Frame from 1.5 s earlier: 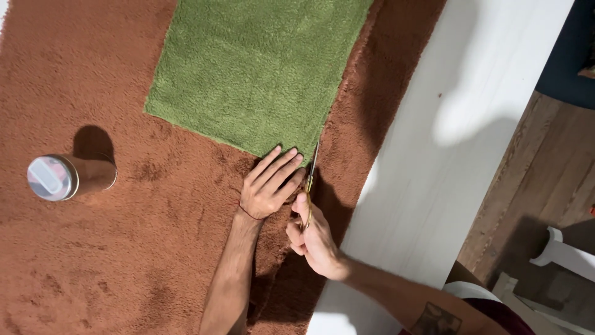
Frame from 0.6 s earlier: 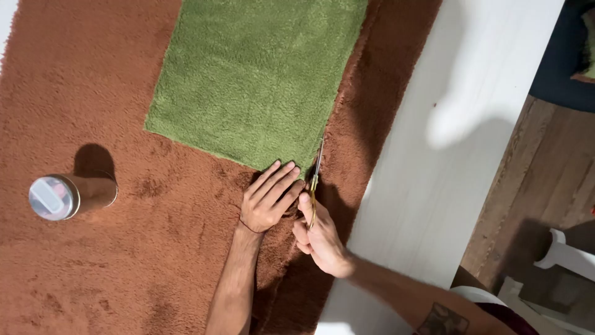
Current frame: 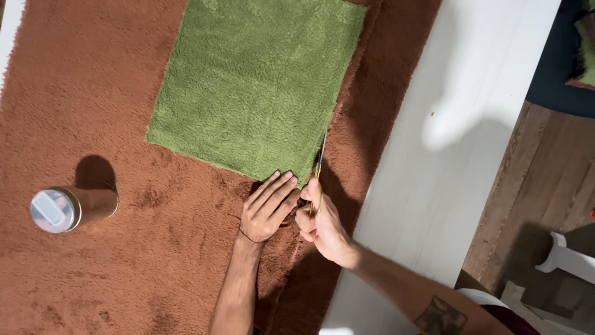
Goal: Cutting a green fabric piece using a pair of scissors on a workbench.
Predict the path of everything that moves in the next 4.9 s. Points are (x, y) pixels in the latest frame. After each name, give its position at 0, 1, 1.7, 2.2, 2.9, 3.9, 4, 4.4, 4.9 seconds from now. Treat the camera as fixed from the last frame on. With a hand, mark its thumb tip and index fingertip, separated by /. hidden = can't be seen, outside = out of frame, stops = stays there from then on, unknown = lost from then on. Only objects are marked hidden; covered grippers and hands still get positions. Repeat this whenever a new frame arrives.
gold-handled scissors: (318, 173) (320, 161) (323, 138) (327, 128) (330, 114) (338, 93) (337, 97) (340, 83) (342, 74)
right hand: (318, 184)/(297, 198) (316, 169)/(305, 183) (321, 150)/(308, 166) (326, 140)/(311, 157) (326, 129)/(315, 147) (334, 101)/(318, 120) (332, 101)/(320, 121) (336, 90)/(324, 113) (338, 78)/(327, 102)

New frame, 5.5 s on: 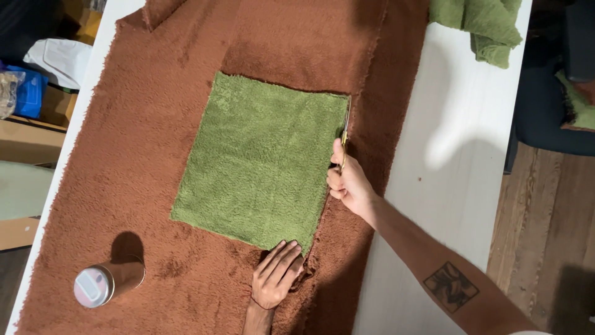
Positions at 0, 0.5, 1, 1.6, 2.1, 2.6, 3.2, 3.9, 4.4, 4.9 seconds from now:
gold-handled scissors: (345, 136) (347, 126) (362, 132) (372, 108) (374, 102) (371, 102) (362, 99) (347, 96) (337, 94) (327, 94)
left hand: (303, 263)/(299, 257) (302, 264)/(298, 259) (307, 266)/(304, 256) (354, 116)/(335, 110) (348, 101)/(339, 96) (348, 101)/(338, 96) (348, 101)/(338, 96) (348, 102)/(336, 97) (349, 104)/(338, 101) (350, 109)/(338, 103)
right hand: (340, 141)/(336, 161) (343, 129)/(339, 152) (367, 125)/(366, 153) (380, 107)/(402, 117) (387, 106)/(405, 105) (384, 106)/(404, 105) (373, 102)/(392, 103) (353, 99)/(371, 101) (344, 98)/(362, 98) (335, 96)/(352, 100)

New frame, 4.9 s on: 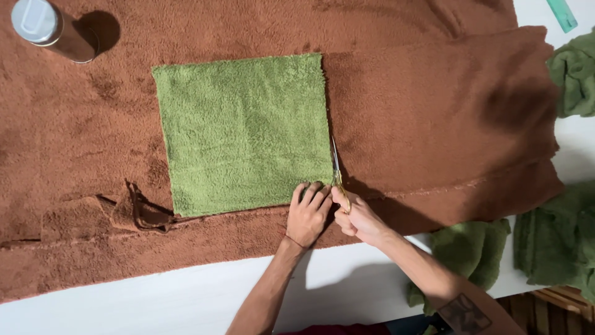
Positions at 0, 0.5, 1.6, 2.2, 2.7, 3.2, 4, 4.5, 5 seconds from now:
gold-handled scissors: (338, 179) (340, 180) (352, 232) (361, 233) (337, 188) (333, 172) (329, 151) (326, 142) (326, 136)
left hand: (329, 208)/(331, 194) (327, 209)/(330, 187) (326, 198)/(325, 180) (325, 193)/(327, 175) (316, 198)/(324, 179) (316, 198)/(322, 179) (314, 193)/(318, 179) (317, 196)/(319, 181) (315, 105)/(311, 75)
right hand: (337, 189)/(339, 205) (341, 190)/(342, 207) (364, 235)/(357, 259) (371, 237)/(363, 261) (342, 193)/(338, 217) (334, 179)/(341, 204) (328, 159)/(333, 181) (323, 149)/(325, 169) (326, 140)/(327, 163)

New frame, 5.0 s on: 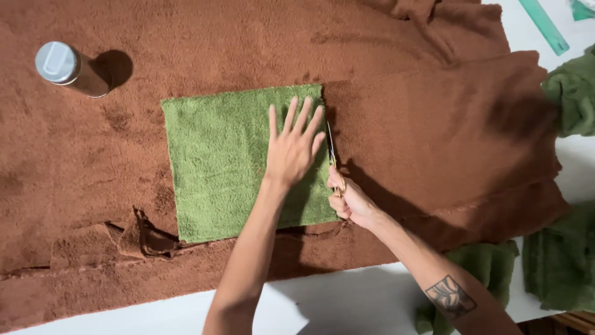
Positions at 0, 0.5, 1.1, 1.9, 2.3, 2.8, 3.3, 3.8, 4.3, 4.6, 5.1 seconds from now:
gold-handled scissors: (334, 163) (333, 158) (331, 148) (328, 138) (328, 140) (328, 138) (328, 134) (326, 122) (325, 114) (324, 112) (325, 100)
left hand: (323, 135)/(318, 107) (313, 116)/(309, 84) (311, 114)/(304, 82) (311, 100)/(309, 71) (308, 93)/(317, 80) (310, 108)/(327, 75) (313, 104)/(333, 62) (313, 106)/(332, 60) (315, 96)/(330, 51) (315, 97)/(331, 51) (315, 98)/(324, 49)
right hand: (334, 167)/(335, 189) (331, 166)/(329, 184) (329, 156)/(329, 172) (332, 144)/(331, 167) (332, 147)/(330, 169) (330, 145)/(329, 167) (326, 146)/(326, 162) (323, 136)/(325, 152) (325, 126)/(320, 142) (320, 126)/(319, 137) (324, 113)/(324, 129)

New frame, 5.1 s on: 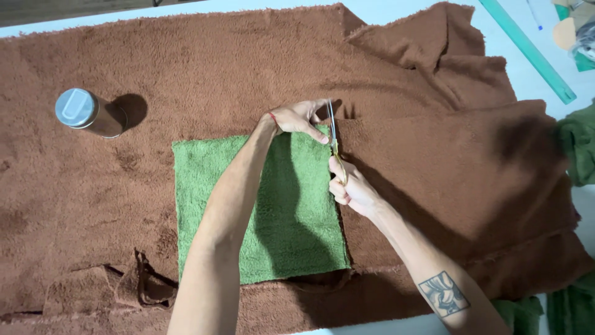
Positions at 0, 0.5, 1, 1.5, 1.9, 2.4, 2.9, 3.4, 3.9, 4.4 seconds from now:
gold-handled scissors: (335, 148) (419, 186) (440, 231) (416, 263) stops
green fleece square with brown layer: (258, 207) (258, 207) (258, 207) (273, 218) (262, 235) (244, 280) outside outside outside outside
left hand: (324, 145)/(332, 100) (317, 146)/(316, 100) (223, 223)/(186, 203) (212, 228)/(198, 220) (197, 250)/(169, 213) (164, 280)/(142, 253) outside outside outside outside
right hand: (333, 160)/(333, 174) (396, 210)/(401, 205) (421, 244)/(430, 225) (319, 215)/(340, 208) (319, 239)/(345, 201) (320, 311)/(330, 278) outside outside outside outside

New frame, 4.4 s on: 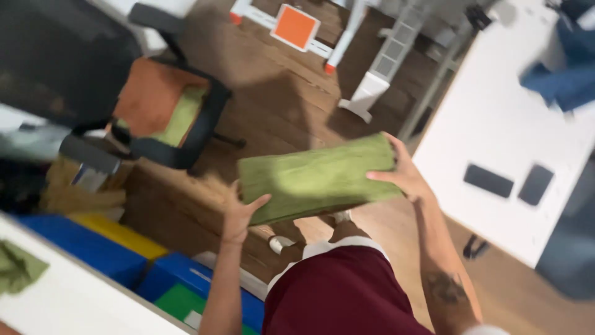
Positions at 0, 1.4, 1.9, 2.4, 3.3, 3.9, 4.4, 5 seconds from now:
gold-handled scissors: (73, 203) (73, 203) (73, 203) (73, 203) (73, 203) (73, 203) outside outside
green fleece square with brown layer: (319, 180) (309, 44) (312, 58) (295, 78) (295, 78) hidden hidden hidden
crumpled green fleece piece: (17, 267) (17, 267) (17, 267) (17, 267) (119, 133) (169, 178) stops
left hand: (270, 197)/(253, 178) (281, 61)/(271, 66) (319, 68)/(308, 50) (316, 83)/(302, 68) (152, 142)/(121, 160) (93, 249)/(79, 263) (89, 258)/(73, 268) outside
right hand: (369, 178)/(382, 137) (338, 25)/(340, 11) (328, 59)/(325, 34) (323, 78)/(323, 52) (132, 128)/(121, 116) (48, 181)/(35, 177) (31, 192)/outside outside

